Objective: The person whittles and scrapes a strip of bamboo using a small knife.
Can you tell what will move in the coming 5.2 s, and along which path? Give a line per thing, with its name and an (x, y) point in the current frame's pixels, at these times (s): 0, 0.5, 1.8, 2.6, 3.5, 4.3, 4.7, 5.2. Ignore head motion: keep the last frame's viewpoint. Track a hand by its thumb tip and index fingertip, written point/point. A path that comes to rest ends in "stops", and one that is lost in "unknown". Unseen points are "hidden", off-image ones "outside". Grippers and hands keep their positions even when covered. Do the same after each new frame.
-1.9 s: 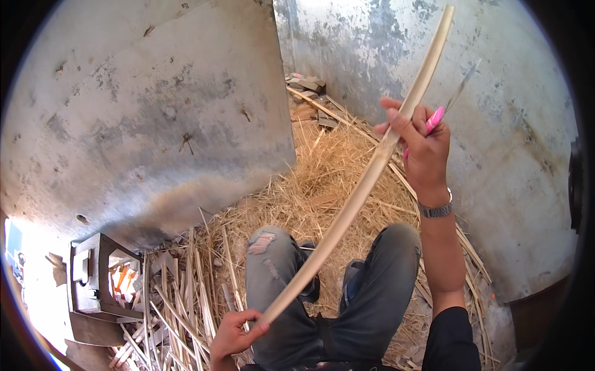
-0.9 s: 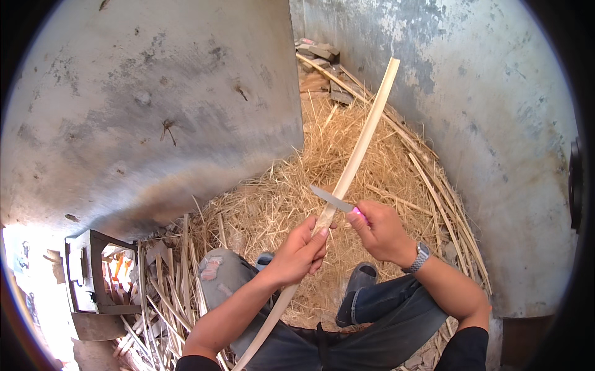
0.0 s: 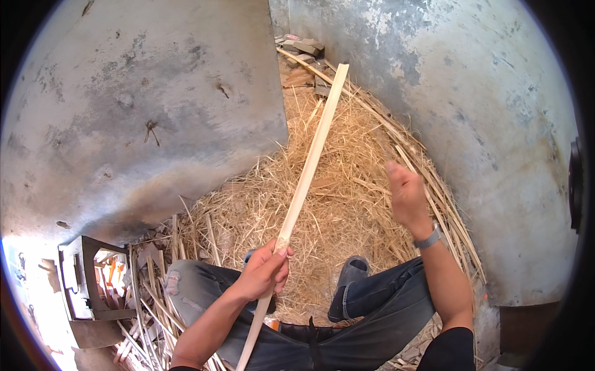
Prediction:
long bamboo strip: (285, 234) (286, 238) (296, 236) (295, 236) (293, 244) (288, 248) (292, 254) (297, 253)
small knife with pink handle: (326, 216) (322, 221) (306, 249) (339, 201) (302, 257) (316, 233) (318, 225) (366, 161)
left hand: (284, 250)/(292, 256) (282, 248)/(290, 260) (287, 254)/(293, 267) (280, 264)/(283, 276) (289, 257)/(301, 256) (285, 262)/(297, 261) (287, 269)/(297, 269) (289, 274)/(297, 275)
right hand: (388, 165)/(389, 187) (320, 229)/(335, 234) (308, 248)/(324, 245) (346, 189)/(363, 202) (300, 265)/(319, 263) (311, 242)/(330, 242) (315, 238)/(333, 245) (369, 164)/(378, 184)

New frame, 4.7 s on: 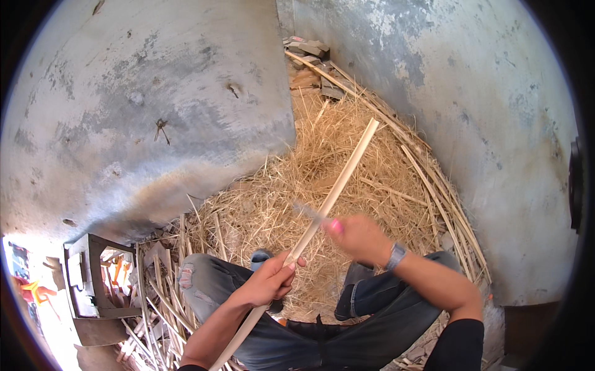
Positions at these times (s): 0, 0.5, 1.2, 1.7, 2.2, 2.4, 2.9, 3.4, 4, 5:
long bamboo strip: (298, 249) (304, 248) (298, 237) (305, 236) (302, 238) (300, 242) (299, 238) (295, 233) (294, 231) (291, 226)
small knife with pink handle: (324, 221) (370, 159) (372, 154) (374, 149) (354, 154) (350, 166) (354, 154) (319, 206) (310, 208) (305, 214)
left hand: (294, 264)/(303, 265) (296, 269)/(304, 270) (284, 261)/(299, 261) (292, 261)/(304, 262) (295, 260)/(302, 261) (294, 263)/(300, 264) (295, 256)/(302, 256) (293, 251)/(299, 253) (295, 243)/(306, 240) (292, 240)/(301, 231)
right hand: (321, 233)/(339, 240) (373, 162)/(381, 182) (424, 132)/(422, 149) (383, 149)/(380, 166) (360, 155)/(363, 171) (357, 164)/(358, 176) (356, 158)/(359, 172) (330, 197)/(331, 203) (323, 200)/(328, 209) (312, 215)/(312, 217)

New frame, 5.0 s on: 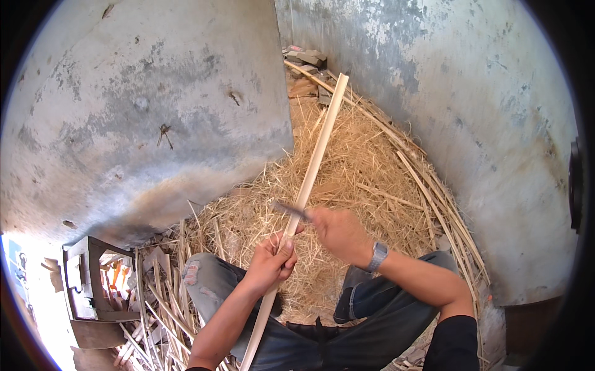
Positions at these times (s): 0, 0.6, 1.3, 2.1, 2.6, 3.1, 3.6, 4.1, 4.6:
long bamboo strip: (291, 227) (302, 237) (302, 239) (299, 241) (299, 243) (297, 251) (294, 253) (290, 246) (295, 255)
small knife with pink handle: (304, 216) (311, 226) (330, 206) (322, 225) (304, 252) (313, 242) (352, 189) (327, 208) (323, 232)
left hand: (292, 241)/(300, 233) (309, 255)/(304, 231) (302, 252)/(307, 239) (300, 252)/(306, 245) (297, 258)/(300, 266) (295, 261)/(298, 271) (295, 264)/(299, 274) (290, 252)/(297, 263) (293, 265)/(299, 276)
right hand: (311, 216)/(311, 219) (305, 234)/(317, 238) (317, 221)/(325, 213) (314, 230)/(325, 237) (302, 258)/(319, 256) (308, 247)/(322, 249) (350, 190)/(363, 206) (323, 213)/(342, 216) (321, 235)/(340, 238)

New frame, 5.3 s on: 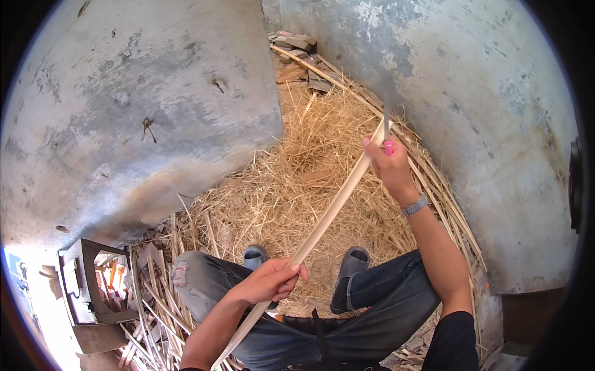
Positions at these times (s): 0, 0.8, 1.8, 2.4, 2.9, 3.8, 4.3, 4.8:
long bamboo strip: (308, 246) (277, 269) (273, 270) (276, 269) (278, 272) (272, 263) (269, 264) (266, 263)
small knife with pink handle: (387, 137) (295, 248) (311, 226) (339, 179) (334, 187) (300, 240) (331, 196) (316, 221)
left hand: (295, 263)/(303, 276) (290, 254)/(293, 260) (288, 251)/(294, 256) (288, 258)/(297, 263) (291, 253)/(304, 257) (281, 246)/(287, 259) (278, 245)/(283, 255) (275, 244)/(279, 257)
right hand: (370, 137)/(367, 146) (293, 255)/(311, 248) (307, 229)/(328, 233) (326, 188)/(333, 198) (315, 204)/(317, 206) (297, 247)/(315, 245) (332, 201)/(345, 212) (311, 231)/(329, 232)

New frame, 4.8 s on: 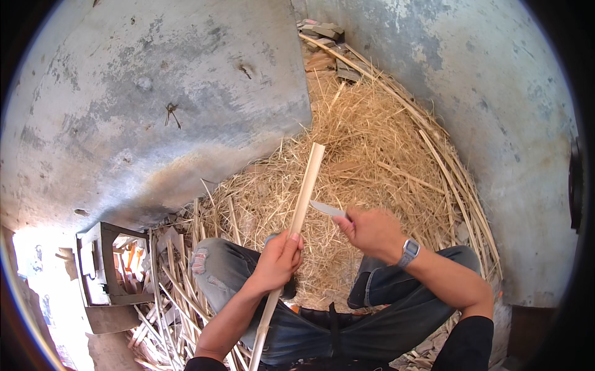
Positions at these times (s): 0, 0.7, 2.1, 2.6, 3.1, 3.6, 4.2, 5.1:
long bamboo strip: (286, 255) (288, 254) (295, 257) (292, 255) (299, 258) (297, 256) (292, 259) (288, 257)
small knife with pink handle: (341, 214) (345, 206) hidden (327, 232) (343, 208) (359, 182) (348, 190) (338, 210)
left hand: (297, 236)/(301, 249) (299, 238)/(303, 252) (303, 238)/(301, 261) (297, 233)/(293, 256) (301, 246)/(294, 271) (304, 245)/(307, 263) (301, 244)/(302, 263) (298, 243)/(298, 260)
right hand: (335, 224)/(354, 226) (339, 216)/(359, 221) (427, 122)/(432, 152) (319, 242)/(345, 240) (409, 129)/(418, 161) (361, 190)/(368, 194) (344, 195)/(361, 200) (335, 215)/(354, 216)

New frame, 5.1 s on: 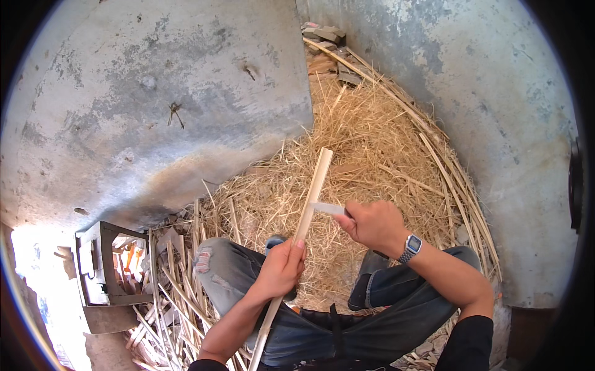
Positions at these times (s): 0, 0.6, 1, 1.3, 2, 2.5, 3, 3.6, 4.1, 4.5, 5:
long bamboo strip: (291, 257) (294, 258) (297, 258) (299, 259) (309, 261) (309, 262) (304, 263) (301, 262) (303, 261) (309, 263) (346, 237)
small knife with pink handle: (340, 211) (371, 168) (346, 206) (337, 226) (388, 158) (364, 173) (342, 206) (339, 207) (341, 199) (356, 199) (417, 141)
right hand: (338, 215)/(356, 216) (373, 174)/(384, 189) (341, 214)/(358, 217) (336, 229)/(355, 230) (391, 162)/(380, 170) (369, 179)/(374, 185) (346, 210)/(355, 216) (347, 209)/(355, 219) (341, 206)/(351, 217) (343, 201)/(350, 212) (409, 136)/(409, 155)

